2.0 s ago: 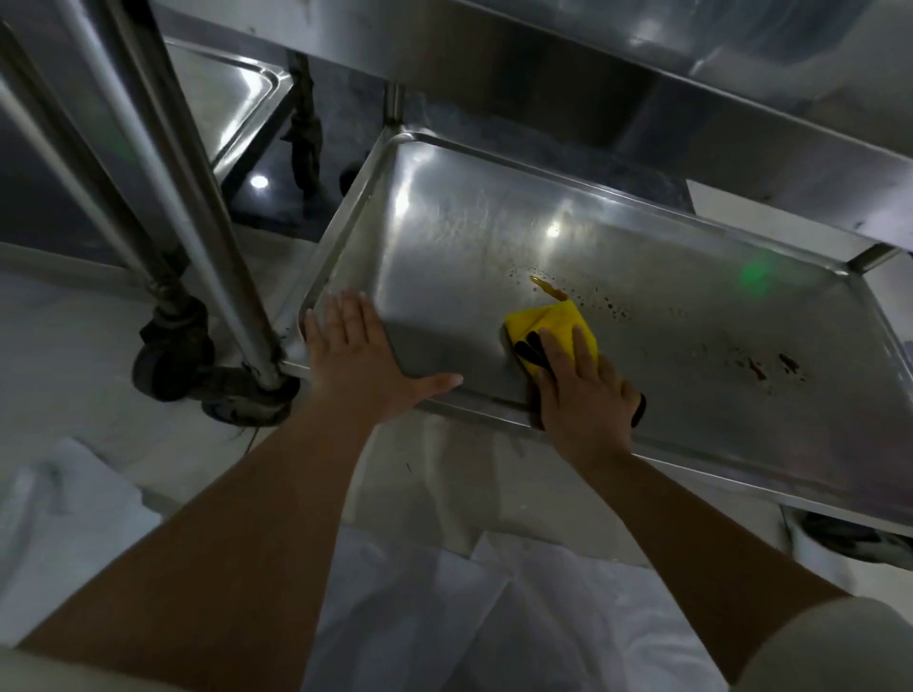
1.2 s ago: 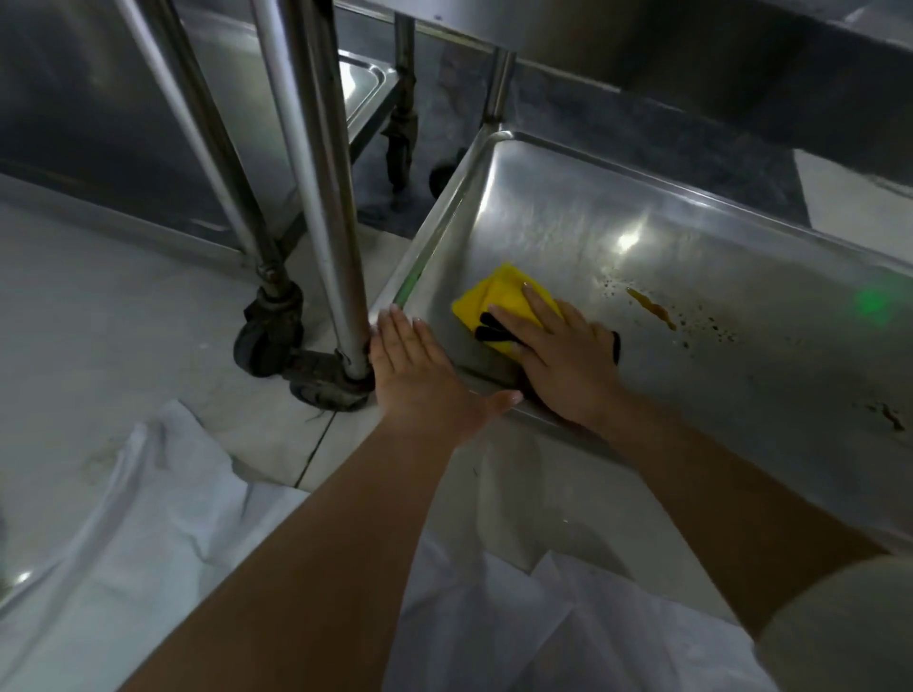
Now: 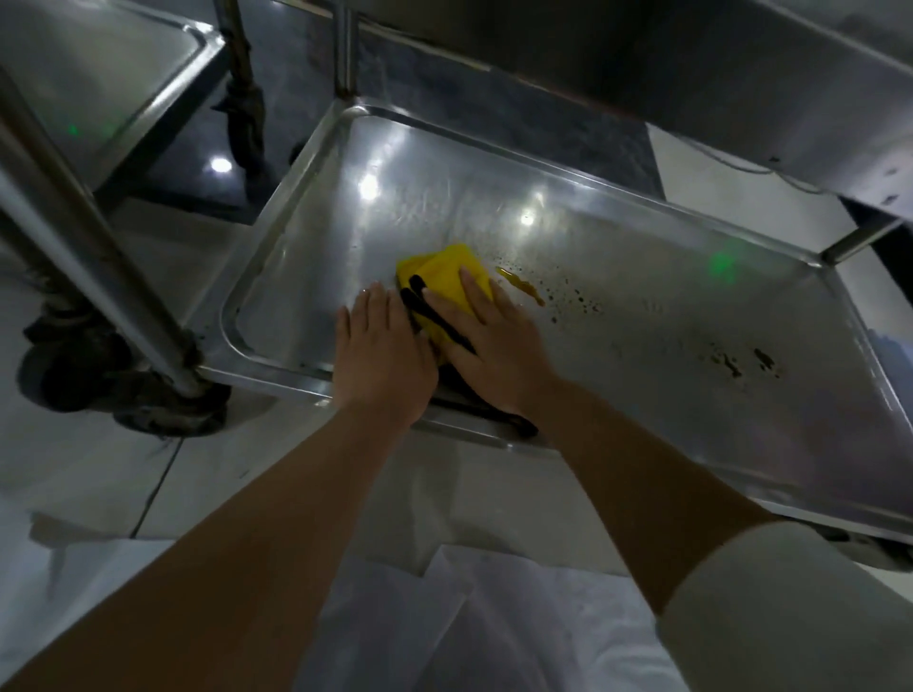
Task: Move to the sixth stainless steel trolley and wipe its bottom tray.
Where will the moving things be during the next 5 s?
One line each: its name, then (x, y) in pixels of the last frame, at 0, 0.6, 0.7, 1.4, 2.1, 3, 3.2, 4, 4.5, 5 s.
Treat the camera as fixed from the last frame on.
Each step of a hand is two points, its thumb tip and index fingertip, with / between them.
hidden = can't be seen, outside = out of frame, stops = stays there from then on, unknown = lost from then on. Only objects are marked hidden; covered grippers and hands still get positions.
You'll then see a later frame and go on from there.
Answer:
yellow cloth with black trim: (448, 297) (526, 271) (545, 278) (568, 295) (611, 367) (636, 311) (641, 353) (659, 309) (718, 403) (692, 352)
left hand: (417, 328)/(386, 283) (453, 336)/(431, 291) (462, 339)/(438, 293) (507, 353)/(484, 298) (500, 360)/(479, 306) (490, 368)/(460, 313) (495, 360)/(459, 309) (574, 395)/(554, 344) (571, 389)/(544, 347) (646, 405)/(609, 359)
right hand: (439, 335)/(431, 288) (520, 284)/(531, 246) (532, 296)/(549, 259) (536, 321)/(545, 279) (596, 408)/(600, 357) (629, 343)/(634, 302) (624, 392)/(628, 344) (663, 339)/(662, 300) (711, 448)/(717, 395) (692, 388)/(686, 346)

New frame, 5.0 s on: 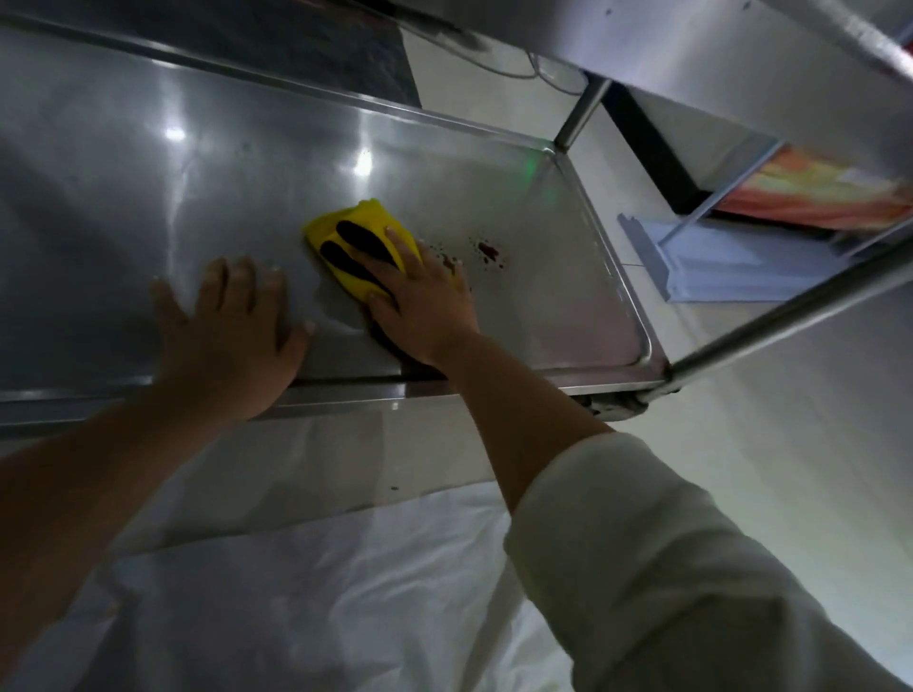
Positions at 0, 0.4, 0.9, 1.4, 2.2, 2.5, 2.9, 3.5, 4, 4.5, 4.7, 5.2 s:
yellow cloth with black trim: (362, 254) (482, 247) (513, 307) (510, 257) (456, 297) (595, 300) (529, 287) (437, 292) (180, 228) (102, 236) outside (255, 293)
left hand: (306, 326)/(272, 282) (308, 316)/(276, 271) (307, 314)/(277, 264) (308, 319)/(276, 275) (308, 317)/(282, 265) (311, 317)/(281, 270) (312, 318)/(284, 265) (54, 340)/(18, 281) outside outside outside outside
right hand: (371, 294)/(359, 249) (482, 280)/(482, 245) (569, 335)/(588, 255) (487, 259)/(513, 226) (459, 326)/(456, 290) (590, 316)/(597, 287) (499, 308)/(520, 272) (425, 332)/(438, 285) (143, 286)/(164, 220) (123, 292)/(111, 226) outside (288, 345)/(278, 291)

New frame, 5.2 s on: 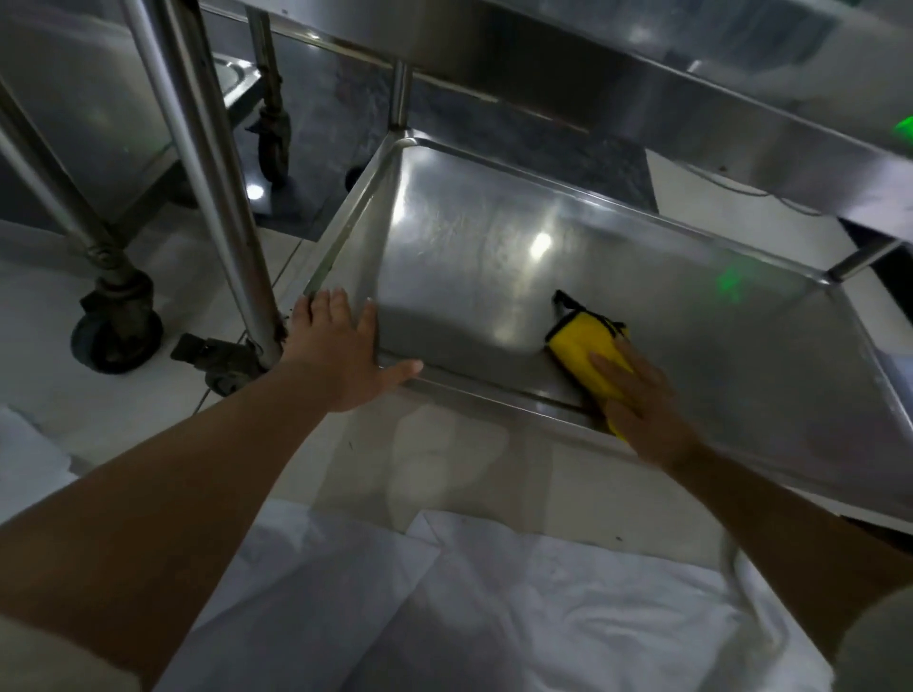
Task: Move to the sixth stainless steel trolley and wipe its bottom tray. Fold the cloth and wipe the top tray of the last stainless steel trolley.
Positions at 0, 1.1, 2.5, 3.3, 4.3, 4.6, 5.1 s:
yellow cloth with black trim: (591, 354) (685, 500) hidden hidden hidden hidden hidden
left hand: (422, 358)/(368, 294) (625, 513)/(601, 412) unknown
right hand: (607, 396)/(605, 356) (768, 571)/(700, 482) unknown

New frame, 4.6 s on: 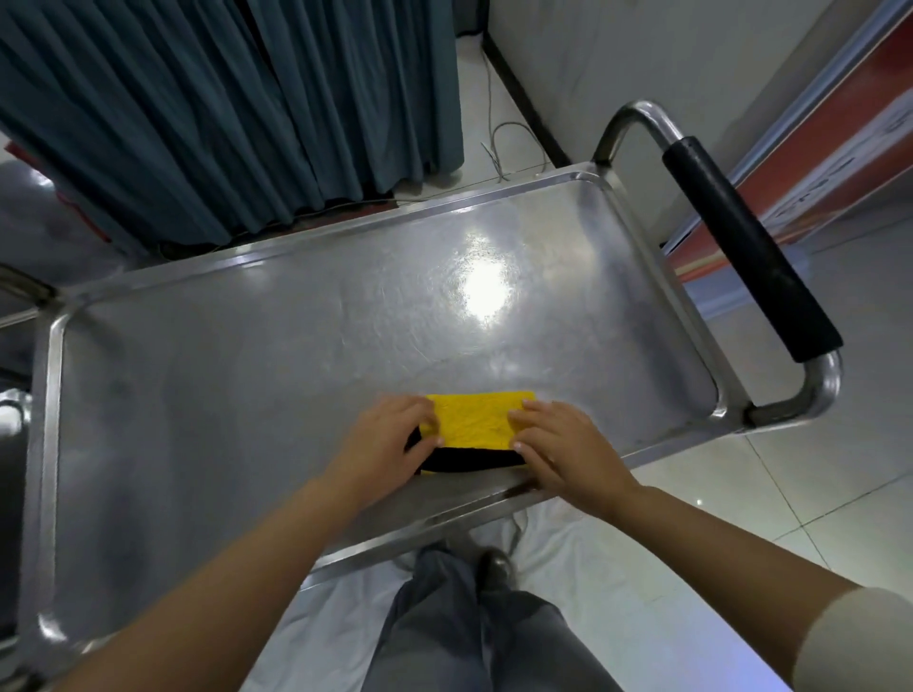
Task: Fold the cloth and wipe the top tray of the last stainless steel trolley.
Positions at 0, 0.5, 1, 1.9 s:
yellow cloth with black trim: (475, 431) (470, 452) (530, 421) (610, 297)
left hand: (440, 438)/(433, 425) (441, 467)/(429, 417) (503, 436)/(491, 388) (586, 312)/(570, 280)
right hand: (516, 445)/(507, 439) (507, 458)/(512, 395) (573, 423)/(569, 368) (669, 283)/(649, 241)

